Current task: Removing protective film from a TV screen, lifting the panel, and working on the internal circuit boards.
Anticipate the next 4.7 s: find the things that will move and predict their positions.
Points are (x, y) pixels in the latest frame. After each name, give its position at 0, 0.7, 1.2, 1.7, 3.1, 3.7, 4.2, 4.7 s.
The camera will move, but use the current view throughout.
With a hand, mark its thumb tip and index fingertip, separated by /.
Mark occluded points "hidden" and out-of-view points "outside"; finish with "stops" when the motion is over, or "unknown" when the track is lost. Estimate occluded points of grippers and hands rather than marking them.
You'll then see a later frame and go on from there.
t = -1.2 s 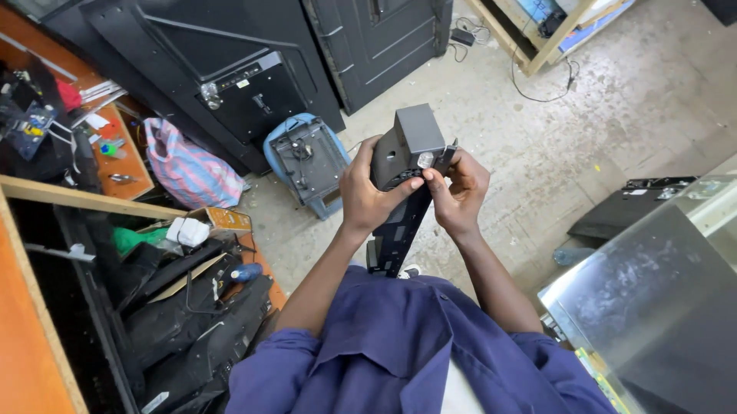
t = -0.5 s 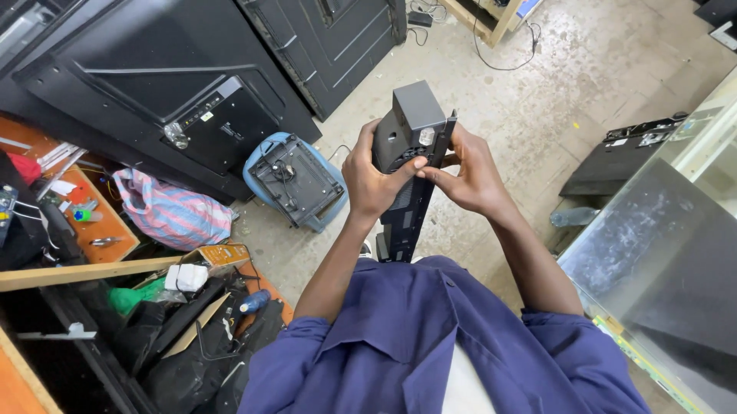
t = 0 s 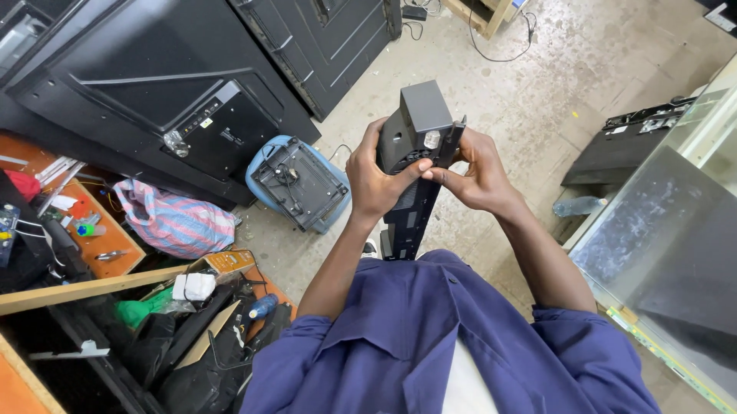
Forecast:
long black plastic TV housing: (417, 164) (398, 166) (389, 155) (383, 146) (390, 148) (357, 132) (405, 137) (402, 163)
thin black trim strip: (440, 182) (422, 183) (415, 169) (414, 163) (417, 166) (384, 139) (426, 140) (423, 165)
left hand: (432, 160)/(397, 116) (416, 165)/(380, 120) (398, 147)/(366, 116) (392, 124)/(356, 95) (404, 150)/(362, 101) (356, 87)/(317, 59) (402, 143)/(350, 92) (410, 206)/(388, 167)
right hand: (422, 170)/(429, 151) (434, 133)/(430, 135) (422, 159)/(412, 139) (395, 180)/(409, 184) (397, 155)/(401, 158) (393, 185)/(383, 161) (420, 129)/(407, 116) (417, 168)/(408, 157)

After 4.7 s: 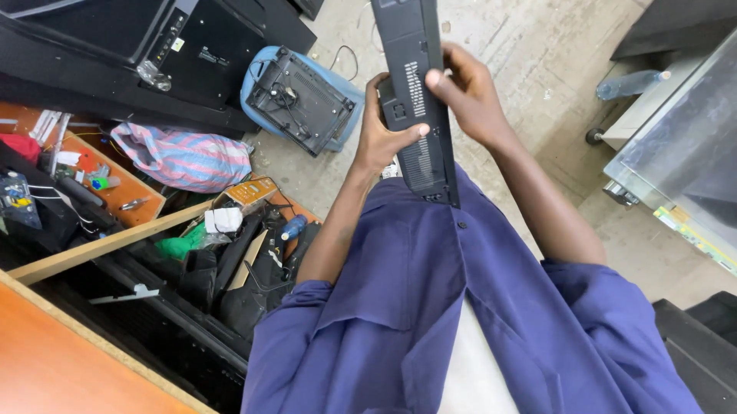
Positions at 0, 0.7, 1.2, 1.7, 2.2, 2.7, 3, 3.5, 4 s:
long black plastic TV housing: (410, 69) (399, 75) (383, 82) (388, 83) (386, 75) (385, 75) (389, 73) (395, 18) (351, 7)
thin black trim strip: (439, 69) (427, 78) (412, 86) (415, 86) (417, 76) (417, 76) (437, 76) (432, 27) (386, 14)
left hand: (426, 125)/(393, 75) (427, 137)/(368, 79) (409, 128)/(346, 75) (412, 131)/(352, 80) (416, 135)/(355, 84) (418, 145)/(357, 87) (419, 147)/(360, 82) (424, 141)/(365, 73) (384, 47)/outside
right hand: (430, 76)/(418, 59) (428, 148)/(425, 135) (427, 184)/(430, 178) (428, 187)/(427, 174) (414, 140)/(419, 143) (422, 139)/(420, 142) (449, 126)/(439, 131) (428, 60)/(414, 71) (412, 95)/(403, 102)

